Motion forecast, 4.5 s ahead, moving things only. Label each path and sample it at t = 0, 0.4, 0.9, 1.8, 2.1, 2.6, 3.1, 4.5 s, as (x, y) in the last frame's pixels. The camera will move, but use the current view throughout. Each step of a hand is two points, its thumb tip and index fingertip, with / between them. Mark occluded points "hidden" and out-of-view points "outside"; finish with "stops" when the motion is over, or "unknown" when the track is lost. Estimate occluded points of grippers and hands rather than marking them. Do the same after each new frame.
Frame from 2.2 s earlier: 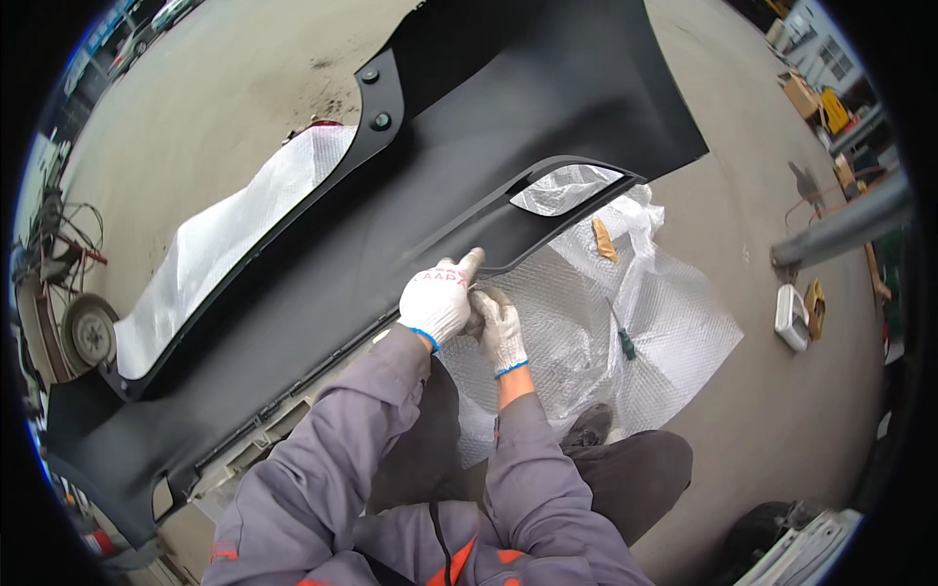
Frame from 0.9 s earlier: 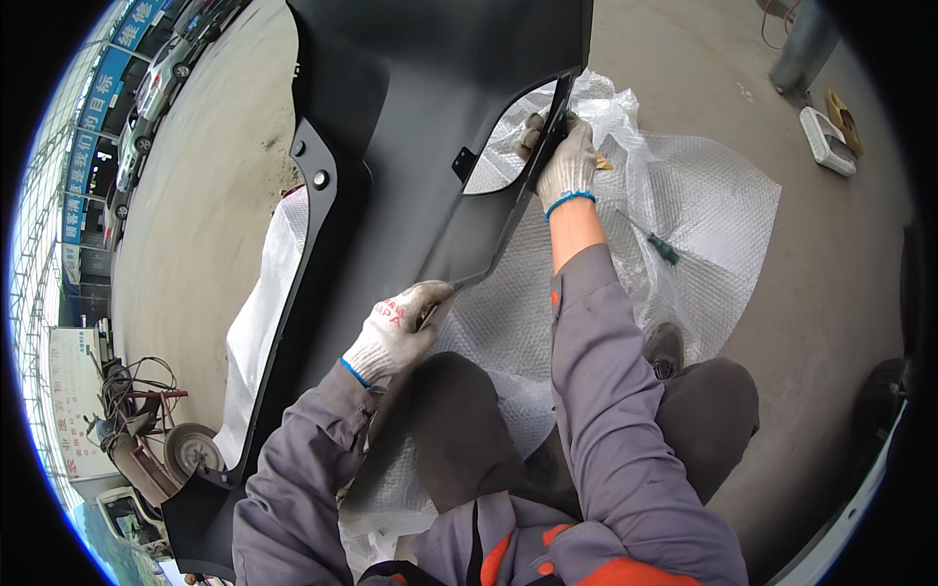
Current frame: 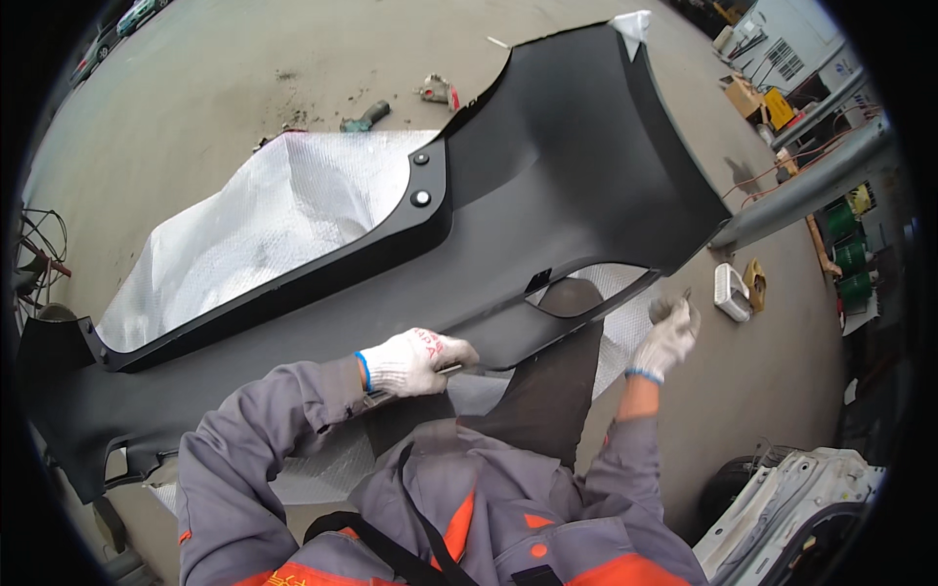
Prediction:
black car bumper cover: (374, 300) (373, 307) (366, 309) stops
right hand: (682, 302)/(671, 296) (468, 391)/(469, 393) (449, 384)/(443, 396) (449, 381)/(456, 387) (450, 378)/(450, 384) (451, 377)/(452, 389) (442, 370)/(445, 383) (448, 373)/(454, 385)

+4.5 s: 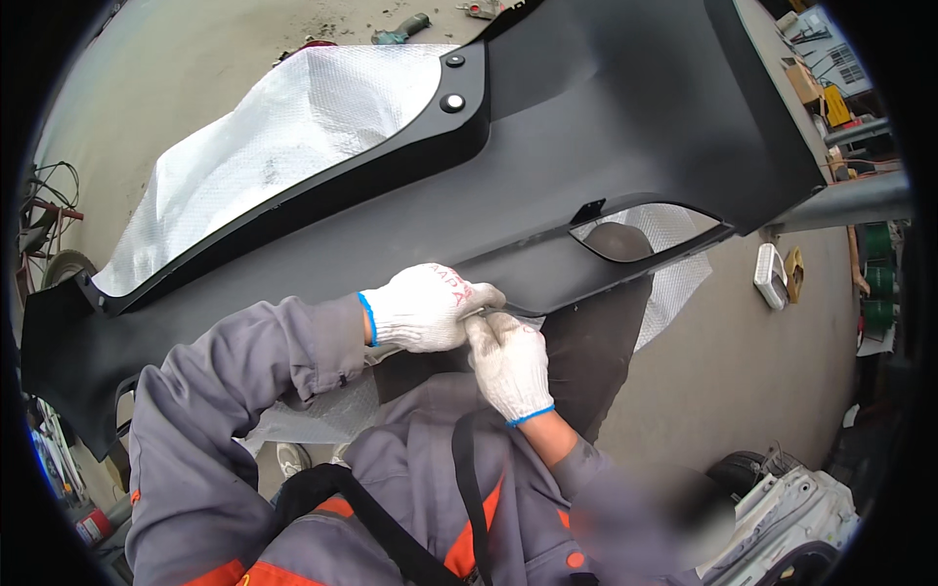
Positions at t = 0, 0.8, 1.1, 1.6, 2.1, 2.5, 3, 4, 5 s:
black car bumper cover: (374, 234) (390, 231) (390, 244) (379, 232) (382, 234) (377, 234) (372, 233) (368, 233) (350, 236)
left hand: (472, 326)/(492, 298) (475, 321)/(495, 294) (471, 320)/(493, 292) (478, 318)/(489, 285) (470, 322)/(495, 291) (465, 319)/(468, 282) (480, 326)/(464, 298) (466, 323)/(454, 311) (451, 323)/(451, 307)
right hand: (474, 320)/(478, 335) (481, 316)/(487, 336) (473, 317)/(475, 339) (474, 329)/(473, 323) (473, 321)/(472, 324) (505, 331)/(505, 315) (479, 323)/(494, 283) (477, 279)/(488, 285) (460, 241)/(474, 268)

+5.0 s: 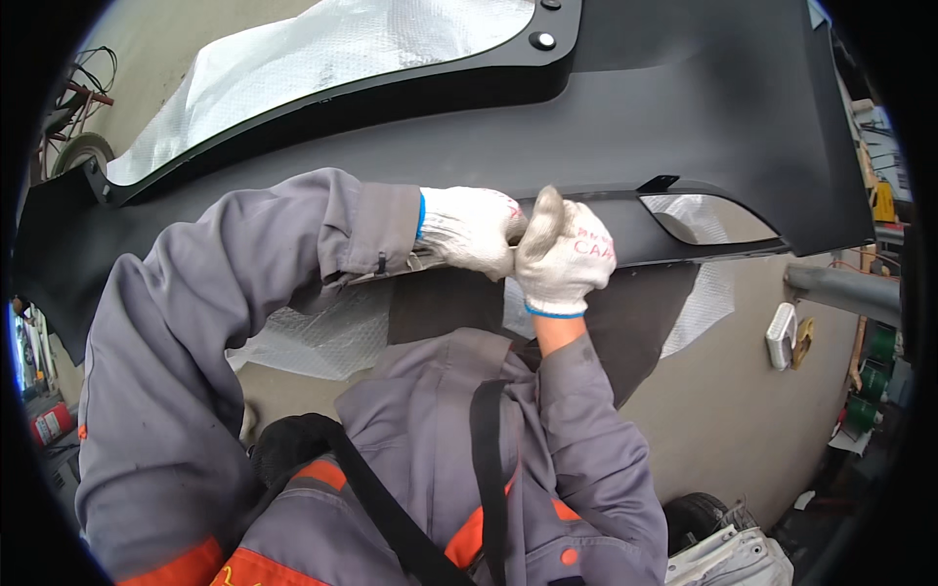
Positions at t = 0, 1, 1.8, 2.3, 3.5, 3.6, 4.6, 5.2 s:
black car bumper cover: (410, 151) (410, 148) (338, 181) (317, 190) (360, 139) (360, 137) (307, 151) (307, 151)
left hand: (499, 277)/(499, 259) (502, 266)/(515, 247) (276, 256)/(277, 212) (230, 317)/(212, 295) (243, 309)/(227, 289) (238, 311)/(223, 287) (507, 258)/(525, 264) (435, 335)/(439, 320)
right hand: (536, 189)/(539, 223) (535, 252)/(552, 227) (553, 254)/(557, 225) (581, 235)/(574, 205) (644, 262)/(645, 258) (626, 267)/(628, 259) (542, 293)/(543, 260) (642, 268)/(649, 265)

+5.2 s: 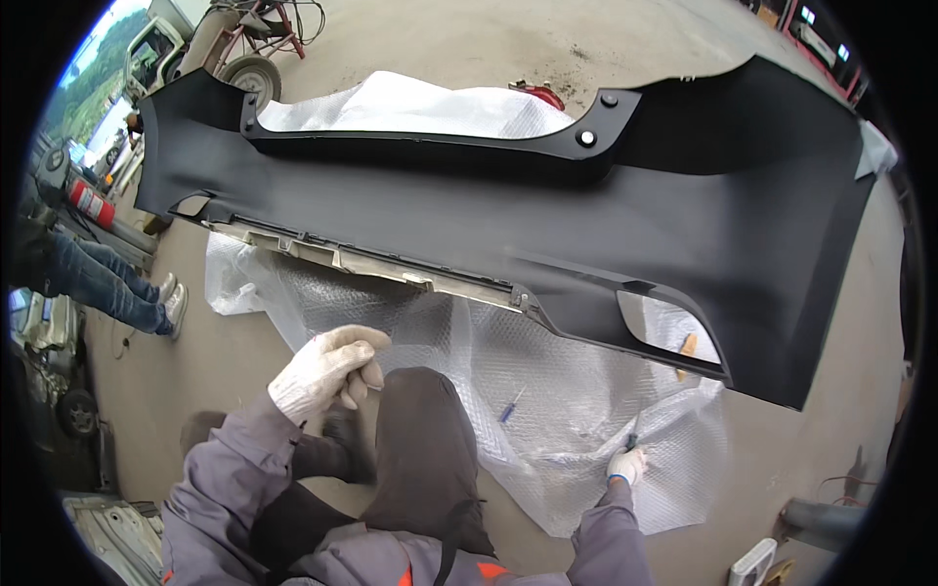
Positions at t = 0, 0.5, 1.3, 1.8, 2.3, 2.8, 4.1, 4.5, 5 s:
green-handled screwdriver: (633, 437) (601, 289) (345, 221) (330, 219) (323, 208) (217, 169) (207, 167) (219, 162) (241, 181)
left hand: (367, 343)/(382, 345) (258, 233)/(267, 228) (210, 218)/(211, 215) (192, 248)/(197, 240) (193, 259)/(201, 254) (243, 220)/(255, 220) (257, 204)/(268, 201) (268, 204)/(281, 204) (311, 236)/(323, 239)
right hand: (627, 451)/(637, 451) (606, 325)/(629, 320) (379, 216)/(398, 206) (364, 220)/(392, 209) (366, 225)/(390, 220) (272, 200)/(290, 180) (262, 197)/(271, 173) (270, 183)/(289, 168) (287, 202)/(307, 190)

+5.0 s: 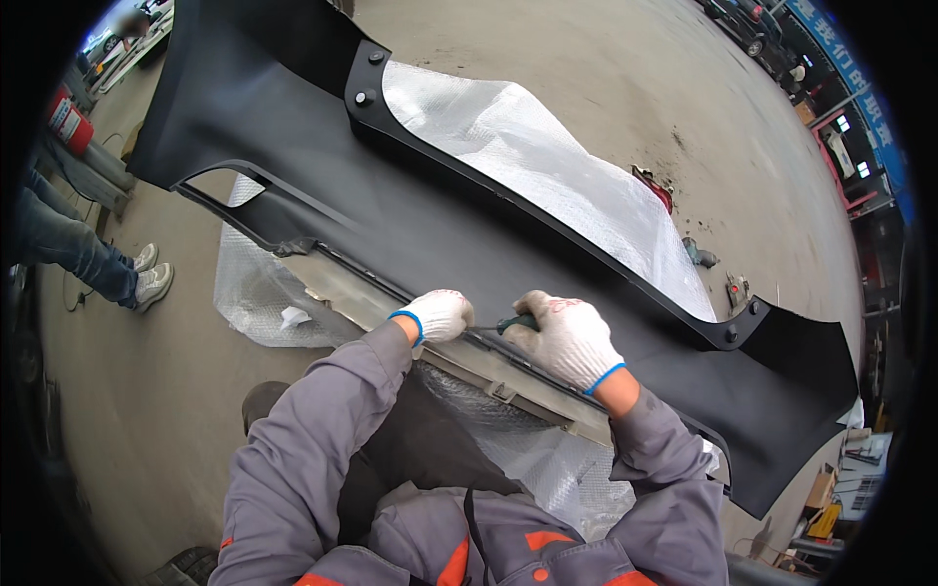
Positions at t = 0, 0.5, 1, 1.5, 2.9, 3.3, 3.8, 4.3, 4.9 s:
green-handled screwdriver: (503, 325) (490, 321) (484, 337) (494, 346) (466, 341) (464, 347) (457, 343) (459, 338) (467, 332)
right hand: (512, 332)/(525, 310) (498, 327)/(508, 309) (503, 350)/(504, 332) (522, 373)/(509, 357) (495, 371)/(473, 347) (492, 357)/(469, 340) (483, 355)/(468, 332) (486, 345)/(480, 323) (470, 344)/(506, 329)

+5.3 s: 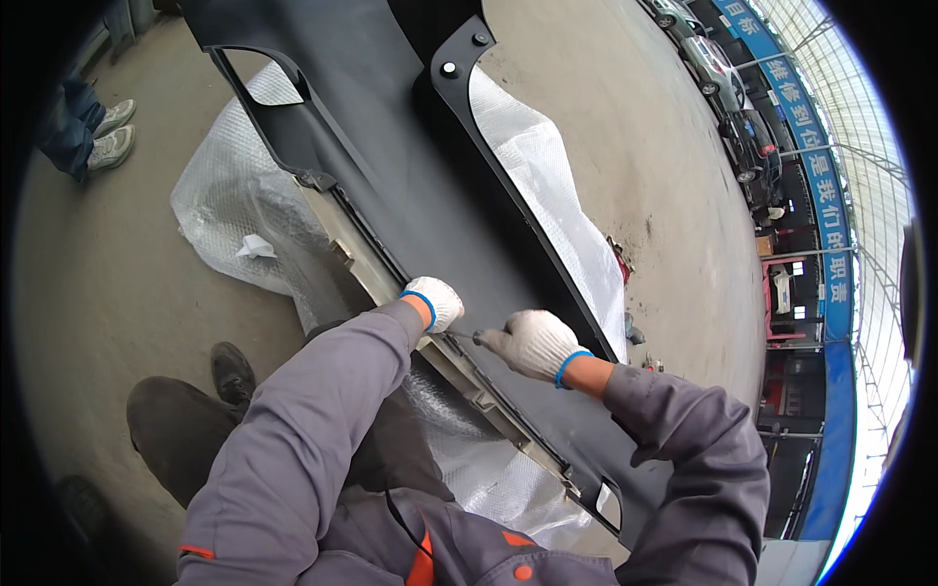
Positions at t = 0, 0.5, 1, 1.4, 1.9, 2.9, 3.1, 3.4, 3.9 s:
green-handled screwdriver: (476, 337) (474, 342) (477, 341) (475, 343) (462, 332) (458, 340) (461, 335) stops
right hand: (485, 343)/(511, 351) (484, 352)/(505, 346) (482, 352)/(507, 344) (487, 351)/(503, 349) (478, 366)/(498, 348) (478, 381)/(485, 359) (469, 348)/(491, 341) stops

